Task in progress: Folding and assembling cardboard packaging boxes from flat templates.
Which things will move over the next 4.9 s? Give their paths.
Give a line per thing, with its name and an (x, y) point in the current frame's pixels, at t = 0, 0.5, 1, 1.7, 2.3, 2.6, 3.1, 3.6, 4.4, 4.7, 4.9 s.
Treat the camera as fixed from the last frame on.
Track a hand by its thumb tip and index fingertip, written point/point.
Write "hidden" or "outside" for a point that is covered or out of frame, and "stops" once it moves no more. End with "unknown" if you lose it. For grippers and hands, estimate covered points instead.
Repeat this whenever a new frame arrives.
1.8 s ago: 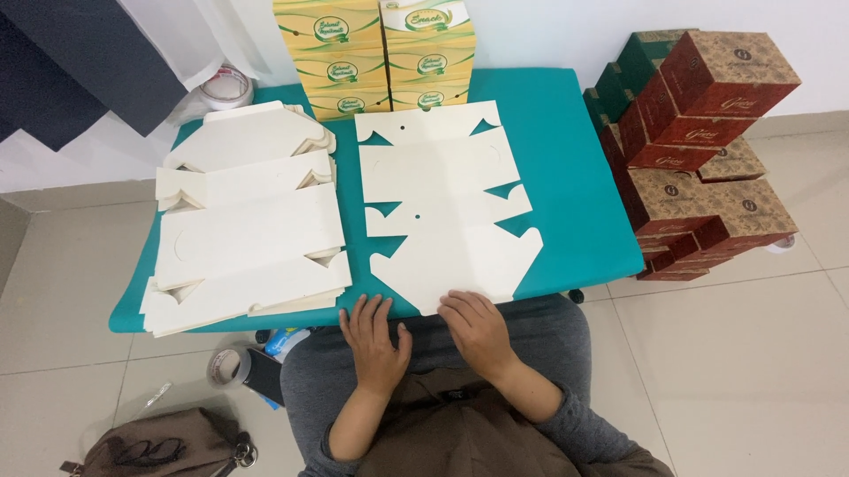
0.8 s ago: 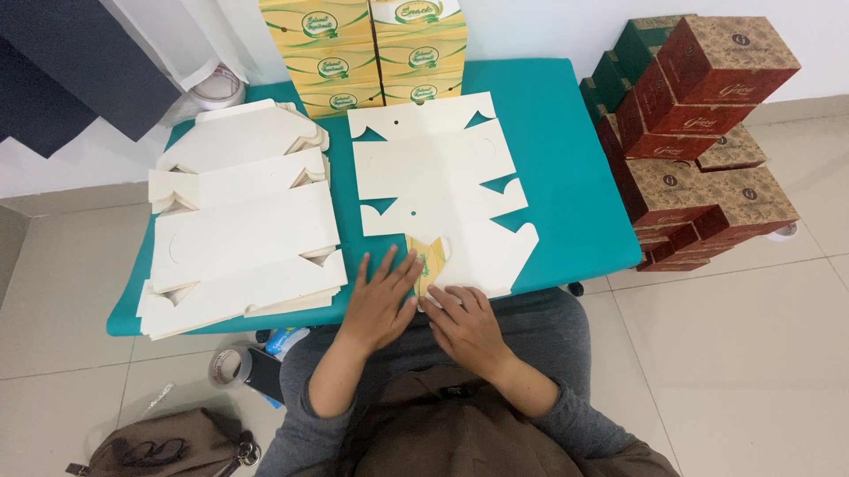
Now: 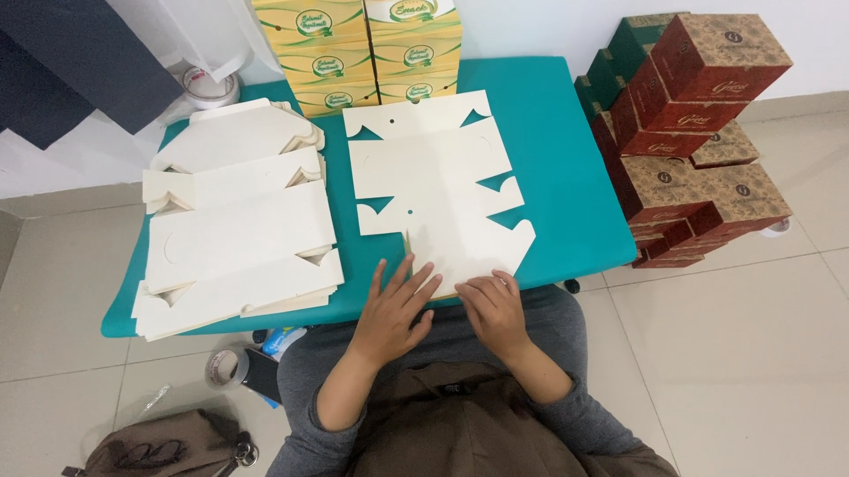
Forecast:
white and yellow cardboard snack box template: (436, 196) (435, 193) (436, 191) (505, 235) (493, 226) (483, 220) (482, 221) (444, 223) stops
left hand: (430, 309)/(444, 276) (426, 300)/(437, 287) (428, 302)/(438, 287) (468, 312)/(479, 290) (447, 262)/(447, 222) (483, 280)/(494, 253) (409, 233)/(410, 202) (404, 262)/(408, 237) (454, 274)/(455, 246) (452, 275)/(434, 230) (465, 271)/(458, 223)
right hand: (461, 294)/(455, 285) (456, 290)/(449, 285) (461, 313)/(452, 288) (639, 271)/(630, 269) (509, 222)/(507, 186) (511, 264)/(505, 228) (531, 285)/(533, 248) (492, 254)/(480, 223) (507, 235)/(498, 198) (498, 307)/(504, 255) (485, 292)/(508, 233)

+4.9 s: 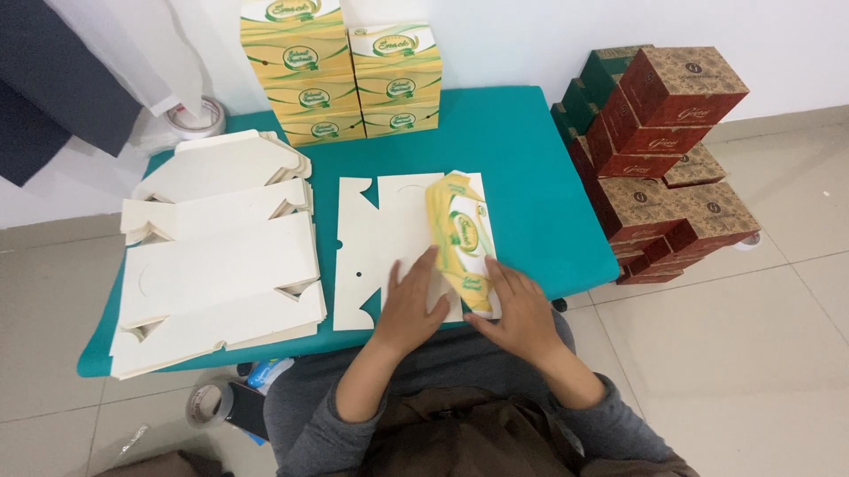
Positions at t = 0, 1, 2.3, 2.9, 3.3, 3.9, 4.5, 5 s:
white and yellow cardboard snack box template: (418, 249) (424, 231) (428, 246) (416, 238) (440, 226) (508, 227) (461, 231) (470, 237)
left hand: (444, 297)/(435, 250) (431, 296)/(425, 273) (415, 297)/(410, 272) (402, 287)/(385, 251) (394, 285)/(375, 249) (402, 289)/(386, 258) (354, 290)/(324, 252) (423, 297)/(420, 272)
right hand: (465, 317)/(485, 258) (454, 285)/(441, 265) (472, 252)/(466, 217) (438, 283)/(450, 235) (511, 233)/(501, 206) (556, 247)/(590, 236) (544, 275)/(571, 236) (455, 309)/(464, 270)

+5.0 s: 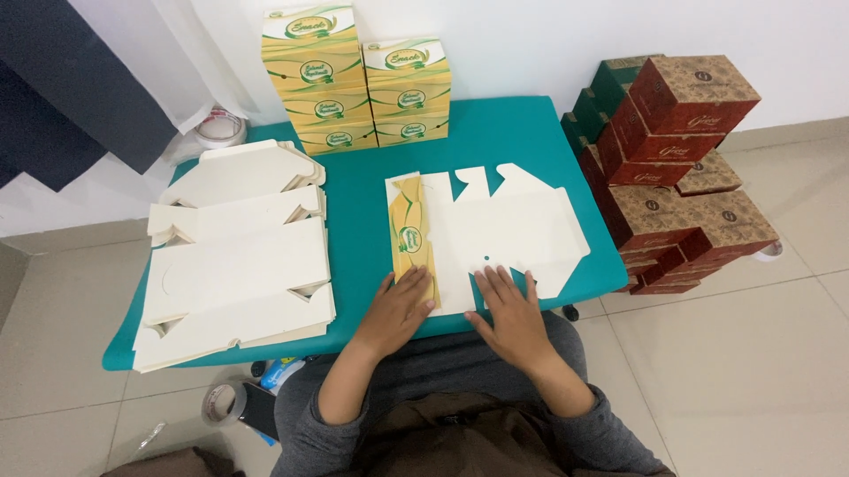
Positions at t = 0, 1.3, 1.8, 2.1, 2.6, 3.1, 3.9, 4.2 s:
white and yellow cardboard snack box template: (480, 241) (481, 240) (478, 241) (479, 240) (439, 234) (429, 230) stops
left hand: (433, 300)/(431, 276) (414, 293)/(403, 260) (396, 204)/(381, 172) (397, 197)/(382, 171) (348, 248)/(344, 228) (383, 301)/(364, 274) (367, 322)/(360, 303) (374, 316)/(349, 277)
right hand: (464, 312)/(474, 275) (429, 344)/(424, 305) (433, 333)/(424, 310) (439, 335)/(426, 315) (481, 311)/(471, 308) (523, 253)/(511, 243) (532, 285)/(526, 284) (525, 287)/(515, 276)

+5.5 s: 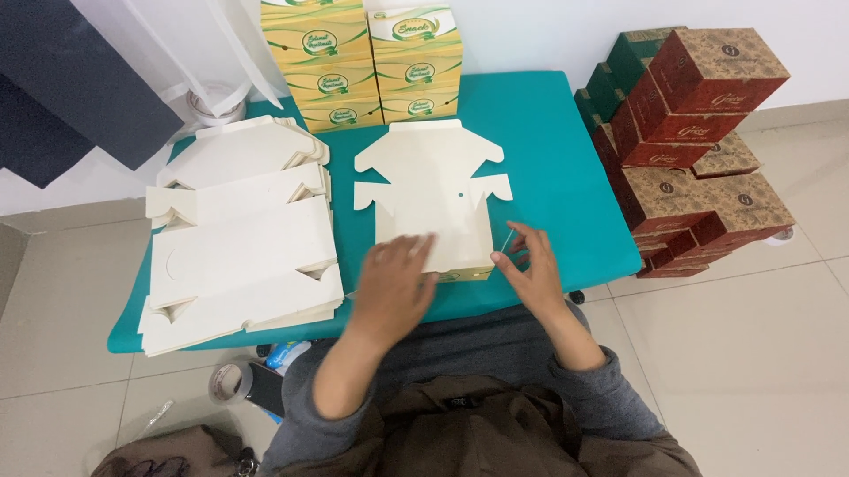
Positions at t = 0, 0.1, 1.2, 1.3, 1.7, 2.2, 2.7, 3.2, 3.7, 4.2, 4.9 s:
white and yellow cardboard snack box template: (431, 205) (433, 206) (431, 205) (431, 203) (430, 200) (429, 199) (454, 201) (456, 207) (453, 216) (451, 214) (472, 216)
left hand: (435, 278)/(434, 234) (456, 271)/(476, 236) (458, 260)/(475, 243) (459, 258)/(473, 243) (462, 258)/(477, 244) (444, 264)/(458, 231) (374, 277)/(389, 250) (444, 244)/(435, 208) (450, 252)/(442, 219) (451, 258)/(444, 224) (426, 247)/(413, 207)
right hand: (491, 252)/(508, 222) (492, 255)/(507, 221) (495, 270)/(494, 237) (496, 274)/(494, 242) (486, 257)/(492, 230) (485, 241)/(485, 214) (551, 246)/(539, 238) (458, 305)/(461, 300) (488, 287)/(498, 295) (466, 280)/(460, 263) (468, 288)/(464, 281)

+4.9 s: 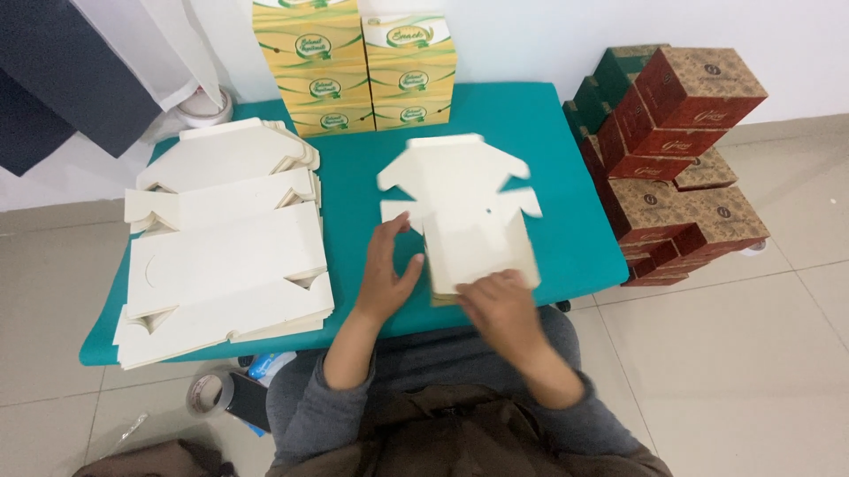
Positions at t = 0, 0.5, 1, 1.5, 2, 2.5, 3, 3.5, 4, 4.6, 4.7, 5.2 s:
white and yellow cardboard snack box template: (464, 223) (468, 219) (461, 228) (454, 224) (446, 222) (437, 215) (439, 215) (429, 220) (429, 206) stops
left hand: (418, 253)/(406, 213) (434, 323)/(426, 287) (398, 267)/(400, 259) (400, 267)/(403, 274) (398, 271)/(399, 278) (396, 273)/(398, 280) (375, 278)/(358, 244) (381, 276)/(367, 246) (375, 270)/(397, 250) (410, 252)/(399, 247) (406, 250)/(397, 245) (418, 261)/(418, 243)
right hand: (460, 294)/(456, 287) (499, 268)/(493, 253) (469, 299)/(469, 269) (491, 276)/(488, 271) (436, 266)/(435, 260) (420, 282)/(402, 267) (434, 286)/(433, 278) (462, 305)/(458, 276) (450, 295)/(440, 274) (458, 288)/(446, 279) stops

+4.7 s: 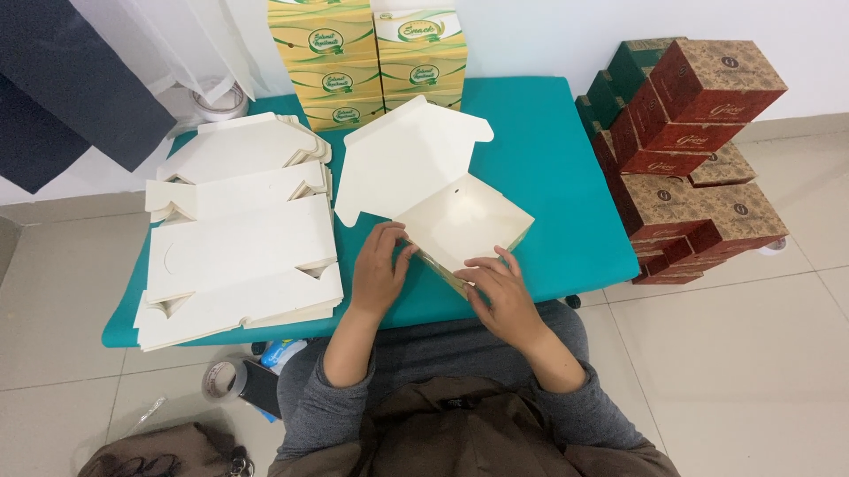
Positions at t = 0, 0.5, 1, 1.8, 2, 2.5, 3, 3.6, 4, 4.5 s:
white and yellow cardboard snack box template: (436, 199) (438, 201) (435, 199) (436, 199) (441, 201) (447, 202) (446, 199) (445, 196) (460, 186) (460, 194)
left hand: (415, 245)/(406, 241) (427, 256)/(427, 238) (420, 253)/(432, 247) (447, 265)/(449, 254) (443, 264)/(441, 260) (447, 292)/(431, 282) (422, 278)/(424, 280) (406, 266)/(403, 264) (397, 254)/(402, 235) (407, 256)/(416, 245)
right hand: (467, 284)/(454, 275) (466, 285)/(453, 276) (469, 279)/(458, 270) (465, 277)/(456, 266) (461, 289)/(467, 272) (490, 266)/(499, 245) (494, 266)/(490, 225) (493, 249)/(474, 229) (462, 241)/(460, 234) (479, 294)/(474, 287)

